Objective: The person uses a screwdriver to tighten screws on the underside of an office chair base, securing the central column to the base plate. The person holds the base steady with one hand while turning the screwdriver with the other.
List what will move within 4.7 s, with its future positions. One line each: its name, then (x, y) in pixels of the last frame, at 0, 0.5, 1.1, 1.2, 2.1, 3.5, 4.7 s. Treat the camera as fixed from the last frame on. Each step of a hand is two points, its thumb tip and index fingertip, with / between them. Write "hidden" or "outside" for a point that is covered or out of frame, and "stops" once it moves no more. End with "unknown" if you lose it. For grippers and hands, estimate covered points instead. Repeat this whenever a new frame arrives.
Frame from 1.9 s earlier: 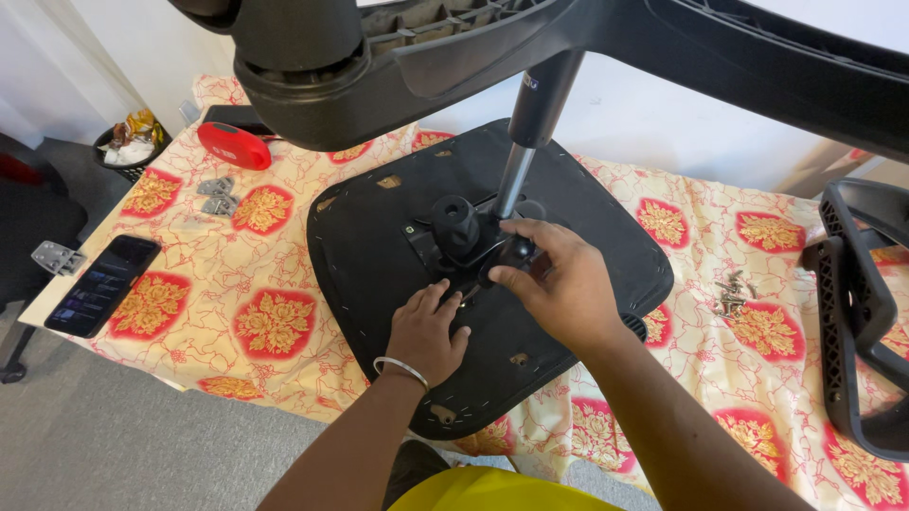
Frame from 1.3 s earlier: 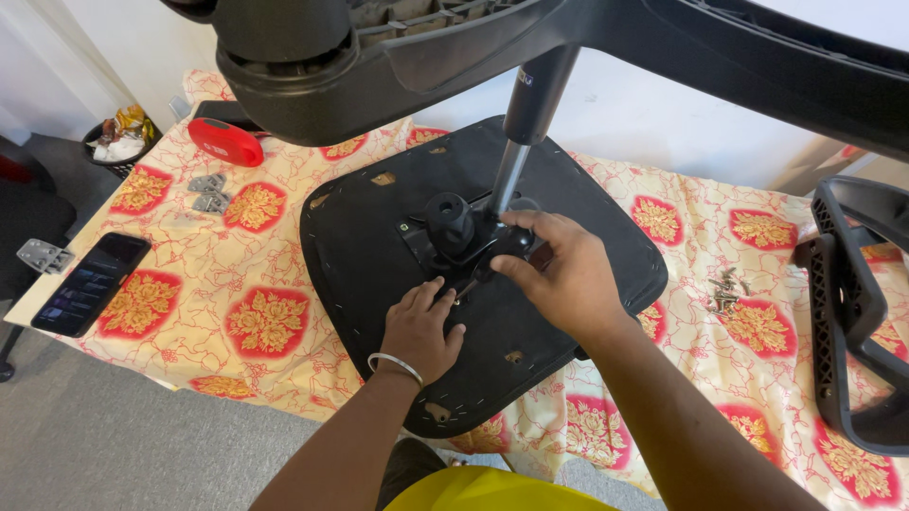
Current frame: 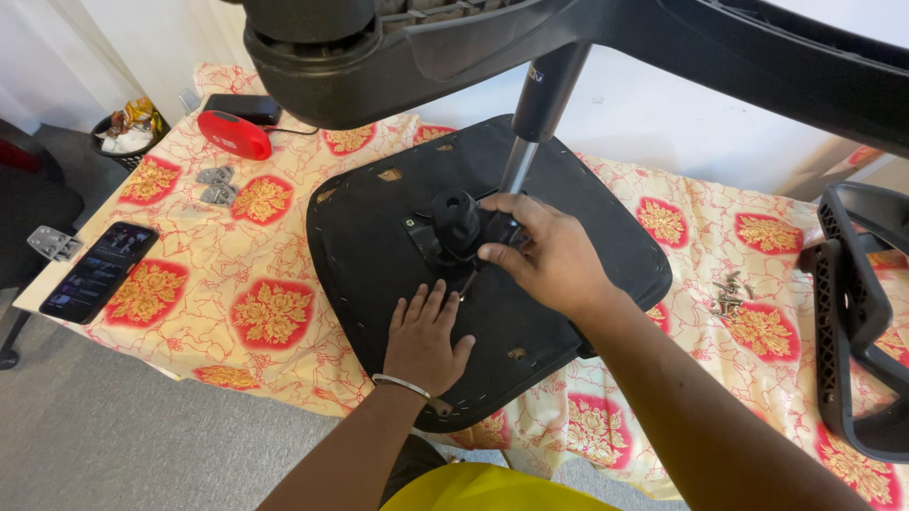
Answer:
black-handled screwdriver: (490, 246) (481, 245) (492, 243) (496, 247) (515, 241) (498, 254) (491, 261)
right hand: (487, 255)/(489, 203) (476, 239)/(478, 186) (495, 241)/(508, 203) (496, 239)/(515, 200) (521, 230)/(541, 199) (501, 248)/(516, 213) (497, 270)/(491, 232)

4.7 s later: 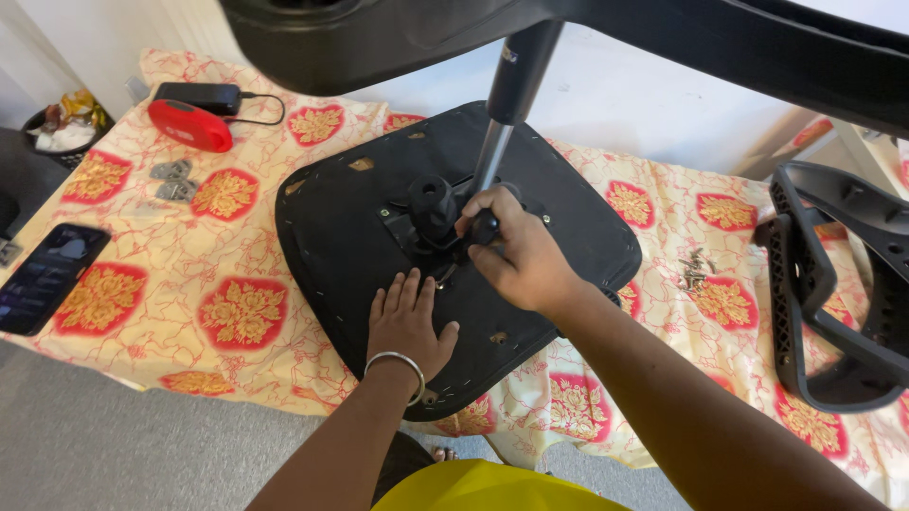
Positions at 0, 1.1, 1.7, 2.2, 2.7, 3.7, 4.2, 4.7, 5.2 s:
black-handled screwdriver: (472, 241) (475, 240) (472, 236) (467, 230) (466, 224) (451, 219) stops
right hand: (477, 251)/(470, 213) (473, 248)/(470, 203) (465, 244)/(478, 197) (457, 234)/(466, 190) (464, 235)/(471, 187) (451, 228)/(452, 175) (464, 233)/(462, 177) (472, 231)/(470, 174) (450, 237)/(456, 186)

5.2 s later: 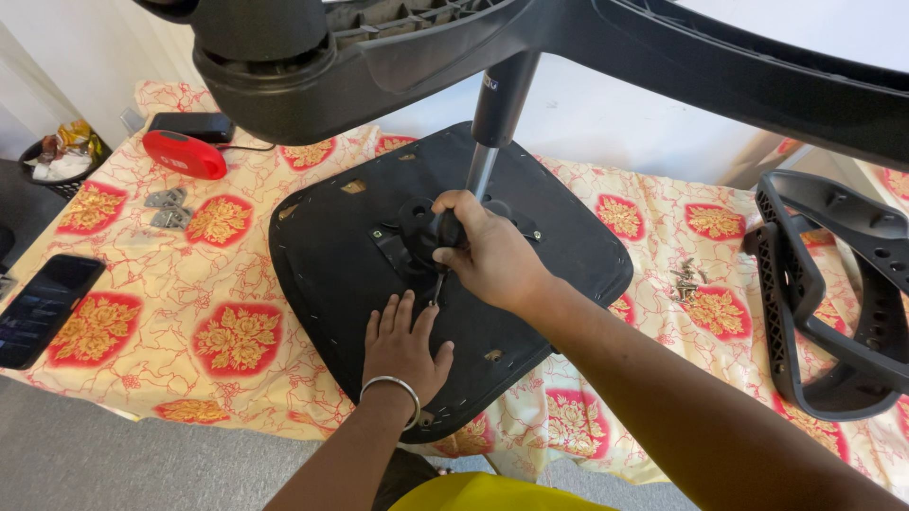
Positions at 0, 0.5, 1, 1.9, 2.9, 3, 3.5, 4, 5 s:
black-handled screwdriver: (446, 241) (460, 242) (462, 244) (463, 255) (467, 254) (467, 255) (470, 255) (460, 256) (440, 254)
right hand: (440, 259)/(445, 209) (455, 255)/(465, 208) (465, 260)/(469, 206) (476, 258)/(454, 229) (471, 253)/(472, 221) (472, 249)/(481, 220) (469, 250)/(485, 219) (468, 259)/(440, 219) (431, 266)/(428, 224)

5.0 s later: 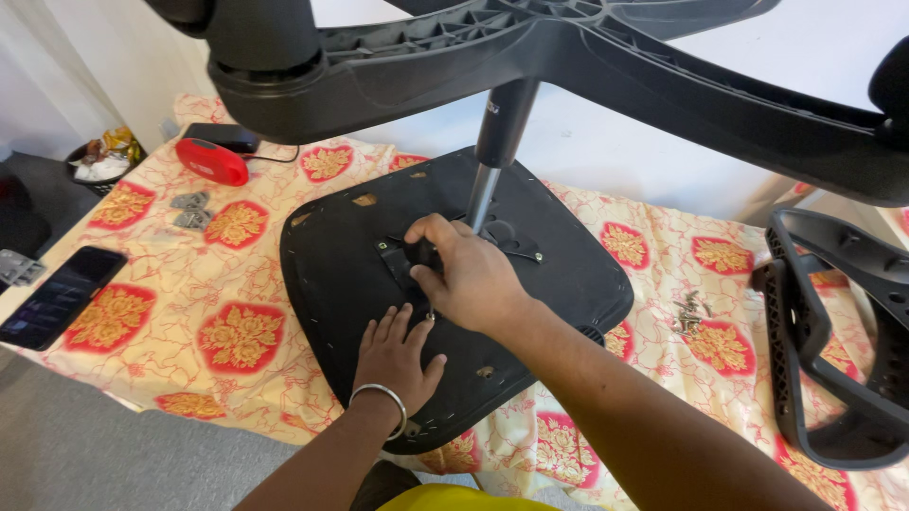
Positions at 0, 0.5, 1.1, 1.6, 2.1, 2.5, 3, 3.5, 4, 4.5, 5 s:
black-handled screwdriver: (426, 264) (438, 260) (445, 255) (436, 253) (435, 252) (438, 248) (439, 248) (441, 250) (448, 247) (425, 242) (415, 238)
right hand: (417, 275)/(416, 235) (428, 274)/(429, 234) (434, 268)/(441, 229) (428, 265)/(434, 227) (427, 267)/(434, 227) (430, 260)/(435, 220) (431, 262)/(436, 221) (434, 265)/(439, 226) (441, 255)/(458, 214) (415, 252)/(422, 208) (407, 248)/(415, 203)

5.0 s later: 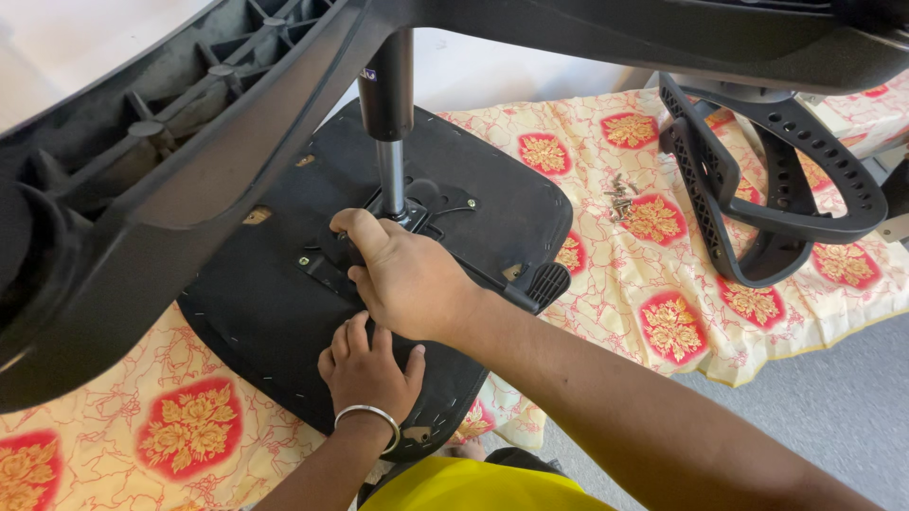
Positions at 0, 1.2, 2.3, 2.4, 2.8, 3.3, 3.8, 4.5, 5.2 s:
black-handled screwdriver: (357, 258) (356, 268) (376, 270) (378, 270) (377, 260) (366, 269) (364, 276) (371, 267) (360, 273)
right hand: (352, 272)/(341, 219) (361, 276)/(321, 223) (381, 283)/(344, 241) (378, 281)/(344, 240) (374, 264)/(360, 218) (370, 281)/(348, 233) (363, 290)/(340, 244) (361, 280)/(352, 227) (375, 275)/(329, 226)

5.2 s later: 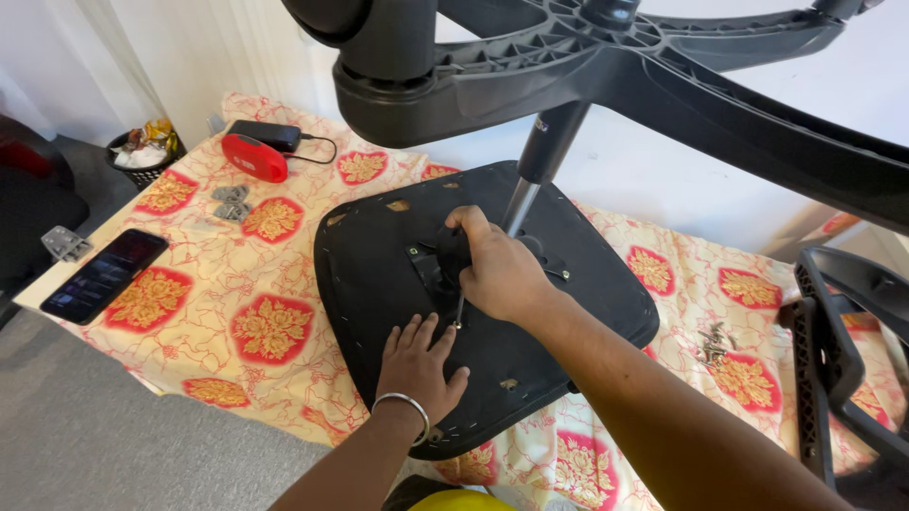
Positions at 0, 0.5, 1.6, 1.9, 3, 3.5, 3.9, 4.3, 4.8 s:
black-handled screwdriver: (463, 265) (460, 261) (457, 262) (469, 267) (485, 270) (494, 285) (495, 289) (487, 287) (491, 280)
right hand: (473, 273)/(459, 220) (468, 267)/(456, 215) (453, 268)/(455, 216) (461, 258)/(476, 209) (481, 263)/(498, 226) (494, 287)/(500, 245) (493, 298)/(502, 252) (485, 294)/(493, 250) (486, 282)/(510, 243)

